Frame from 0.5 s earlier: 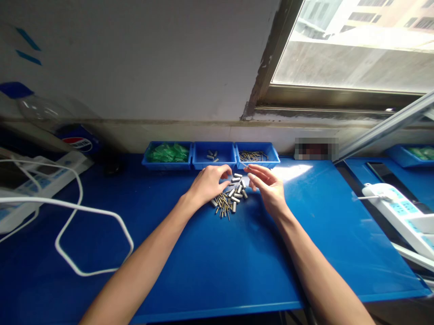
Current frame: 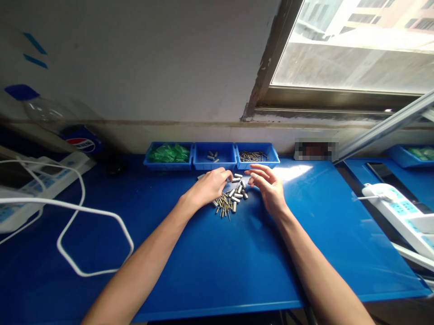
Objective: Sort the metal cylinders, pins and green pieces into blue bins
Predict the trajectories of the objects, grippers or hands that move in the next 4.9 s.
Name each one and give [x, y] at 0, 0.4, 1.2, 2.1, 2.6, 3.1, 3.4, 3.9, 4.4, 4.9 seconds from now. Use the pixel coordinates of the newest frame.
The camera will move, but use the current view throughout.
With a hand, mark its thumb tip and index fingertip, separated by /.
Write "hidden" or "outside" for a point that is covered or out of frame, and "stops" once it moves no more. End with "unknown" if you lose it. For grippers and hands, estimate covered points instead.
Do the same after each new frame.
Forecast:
left hand: [225, 182]/[232, 183] [235, 179]/[239, 167] [227, 184]/[232, 180] [236, 180]/[237, 181] [235, 187]/[239, 189] [232, 183]/[234, 186] [233, 185]/[238, 184] [230, 183]/[234, 185] [236, 179]/[237, 168] [230, 182]/[233, 179]
right hand: [251, 175]/[251, 167] [248, 177]/[246, 171] [244, 178]/[243, 176] [243, 180]/[241, 177] [250, 175]/[251, 164] [251, 176]/[250, 168] [251, 176]/[250, 169] [251, 176]/[250, 169] [243, 181]/[241, 174] [246, 179]/[249, 161]

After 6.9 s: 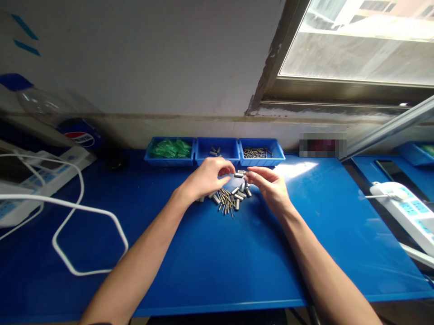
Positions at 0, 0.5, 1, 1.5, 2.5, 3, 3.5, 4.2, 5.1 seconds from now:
pile of metal cylinders and pins: [230, 196] [230, 196] [230, 196] [230, 196] [230, 196] [230, 196] [227, 193] [223, 183] [220, 181]
left hand: [230, 178]/[235, 176] [223, 183]/[231, 187] [230, 178]/[236, 175] [228, 178]/[237, 175] [224, 190]/[230, 195] [229, 189]/[233, 188] [221, 207]/[219, 186] [217, 193]/[217, 185] [207, 202]/[211, 179]
right hand: [250, 174]/[249, 168] [250, 175]/[251, 162] [251, 173]/[250, 166] [243, 183]/[240, 175] [247, 176]/[245, 171] [248, 174]/[245, 171] [226, 221]/[230, 184] [228, 181]/[237, 181] [240, 179]/[242, 177]

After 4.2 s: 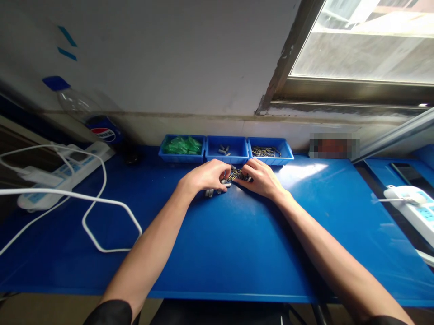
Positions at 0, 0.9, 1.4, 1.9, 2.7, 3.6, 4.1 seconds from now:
pile of metal cylinders and pins: [233, 178] [230, 176] [241, 175] stops
left hand: [225, 190]/[225, 182] [215, 198]/[219, 176] [213, 185]/[221, 176] [220, 180]/[227, 174] [250, 172]/[249, 170] [244, 168]/[248, 169] [243, 168]/[247, 169]
right hand: [236, 178]/[244, 179] [247, 177]/[249, 175] [250, 174]/[249, 175] [252, 173]/[251, 175] [248, 174]/[247, 169] [261, 185]/[259, 182] [256, 186]/[254, 180]

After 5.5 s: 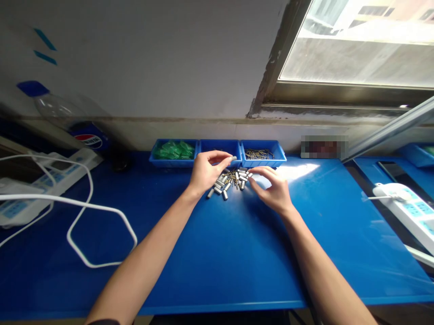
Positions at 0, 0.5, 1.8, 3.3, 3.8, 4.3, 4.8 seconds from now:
silver metal cylinder: hidden hidden [247, 176] [237, 162] hidden hidden hidden
silver metal cylinder: hidden hidden hidden hidden [248, 176] [232, 160] hidden
left hand: [234, 159]/[233, 157] [237, 162]/[238, 162] [251, 180]/[250, 176] [236, 167]/[239, 166] [248, 179]/[248, 175] [233, 163]/[232, 159] [225, 175]/[230, 174]
right hand: [250, 178]/[247, 173] [250, 182]/[245, 179] [249, 176]/[248, 177] [253, 175]/[253, 173] [251, 171]/[252, 175] [246, 174]/[246, 177] [237, 185]/[236, 181]

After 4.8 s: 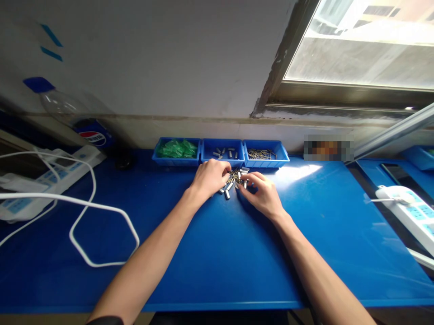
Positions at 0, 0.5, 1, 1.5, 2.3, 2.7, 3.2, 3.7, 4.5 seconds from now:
thin metal pin: hidden hidden hidden hidden [241, 170] [248, 171] [252, 169] hidden hidden
left hand: [228, 174]/[232, 173] [227, 170]/[232, 172] [245, 175]/[243, 173] [233, 177]/[236, 176] [241, 170]/[242, 171] [253, 175]/[246, 172] [240, 171]/[237, 174] [232, 176]/[238, 175] [254, 170]/[244, 176]
right hand: [240, 185]/[238, 180] [244, 180]/[241, 178] [250, 175]/[248, 174] [256, 173]/[259, 157] [255, 171]/[255, 166] [251, 176]/[250, 172] [257, 171]/[256, 166] [259, 170]/[259, 162] [251, 177]/[249, 173]

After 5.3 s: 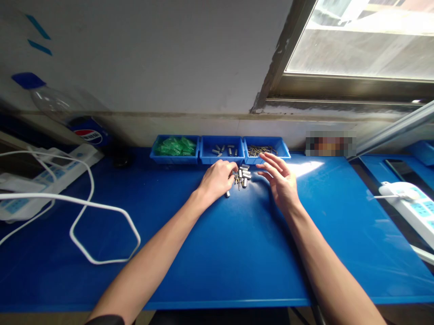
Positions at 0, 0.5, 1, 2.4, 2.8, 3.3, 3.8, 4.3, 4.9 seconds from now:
left hand: [231, 176]/[237, 174] [233, 171]/[241, 169] [252, 165]/[243, 174] [232, 176]/[235, 172] [231, 176]/[234, 172] [240, 165]/[242, 163] [244, 172]/[248, 162] [234, 177]/[239, 169] [235, 170]/[243, 166]
right hand: [264, 164]/[265, 155] [263, 165]/[262, 157] [251, 175]/[251, 168] [260, 168]/[260, 159] [258, 169]/[258, 161] [259, 169]/[258, 163] [250, 174]/[249, 169] [257, 171]/[260, 155] [257, 171]/[257, 159]

